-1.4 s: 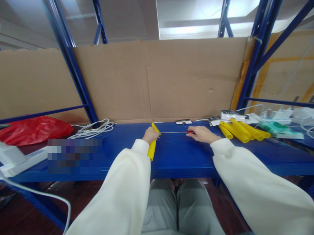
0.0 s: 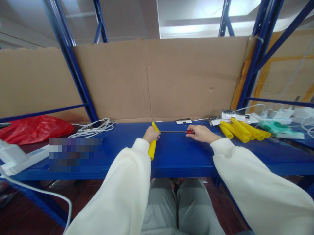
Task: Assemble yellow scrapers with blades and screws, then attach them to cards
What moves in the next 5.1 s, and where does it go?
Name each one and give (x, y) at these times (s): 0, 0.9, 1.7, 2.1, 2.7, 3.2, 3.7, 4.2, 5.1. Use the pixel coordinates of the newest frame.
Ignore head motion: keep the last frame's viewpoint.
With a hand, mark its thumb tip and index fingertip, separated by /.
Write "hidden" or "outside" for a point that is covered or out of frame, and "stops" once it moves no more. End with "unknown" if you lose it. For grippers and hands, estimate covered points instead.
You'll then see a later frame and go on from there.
left hand: (159, 134)/(160, 135) (159, 134)/(159, 136) (158, 134)/(159, 136) (158, 134)/(159, 136) (158, 134)/(159, 137) (158, 135)/(159, 137) (158, 135)/(159, 137) (158, 135)/(159, 137) (165, 134)/(164, 129)

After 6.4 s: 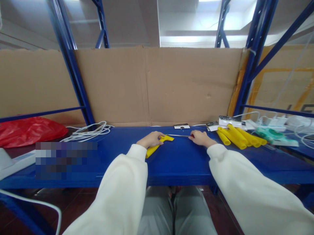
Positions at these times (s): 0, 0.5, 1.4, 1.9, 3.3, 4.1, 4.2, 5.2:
yellow plastic scraper: (158, 144) (161, 140) (164, 140) (165, 141) (167, 138) stops
red-handled screwdriver: (186, 136) (195, 136) stops
left hand: (163, 144)/(165, 137) (158, 143)/(163, 136) (165, 143)/(168, 138) (165, 143)/(167, 137) (165, 139)/(169, 137) stops
right hand: (189, 136)/(190, 137) (186, 131)/(183, 131) (185, 132)/(182, 132) (184, 132)/(183, 134) (169, 137)/(171, 139) (169, 139)/(171, 136) stops

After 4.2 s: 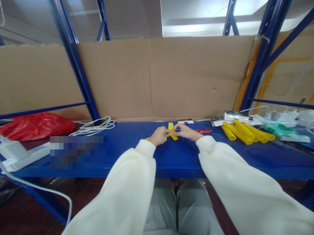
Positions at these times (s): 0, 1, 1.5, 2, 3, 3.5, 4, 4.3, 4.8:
yellow plastic scraper: (170, 133) (172, 133) (171, 131) (170, 131) (162, 136) (164, 137) (164, 137) stops
left hand: (169, 134)/(173, 132) (170, 135)/(175, 132) (169, 134)/(173, 129) (168, 136)/(174, 130) (169, 127)/(164, 120) (170, 127)/(166, 120) (170, 130)/(168, 123) (172, 132)/(171, 126) (170, 133)/(170, 127)
right hand: (172, 134)/(174, 130) (172, 136)/(177, 131) (172, 132)/(175, 128) (173, 129)/(176, 125) (187, 127)/(184, 126) (186, 126)/(184, 126) (187, 127)/(185, 127) (188, 128)/(186, 129) (187, 127)/(184, 127)

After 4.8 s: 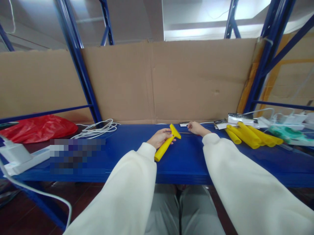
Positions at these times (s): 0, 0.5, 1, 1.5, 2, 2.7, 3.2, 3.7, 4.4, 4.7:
right hand: (190, 130)/(186, 130) (174, 132)/(176, 129) (173, 133)/(175, 130) (173, 133)/(174, 129) (173, 133)/(174, 131) (196, 132)/(198, 133) (195, 136)/(197, 134) (197, 131)/(199, 131) (195, 130)/(195, 129) (195, 130)/(195, 129)

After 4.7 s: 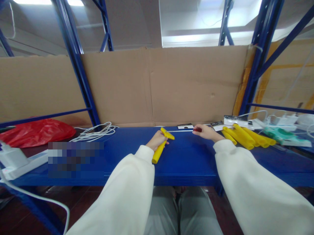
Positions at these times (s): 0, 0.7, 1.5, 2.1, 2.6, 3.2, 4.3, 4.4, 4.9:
left hand: (167, 138)/(167, 134) (168, 138)/(167, 133) (167, 138)/(166, 133) (166, 138)/(166, 132) (165, 136)/(163, 131) (162, 138)/(162, 130) stops

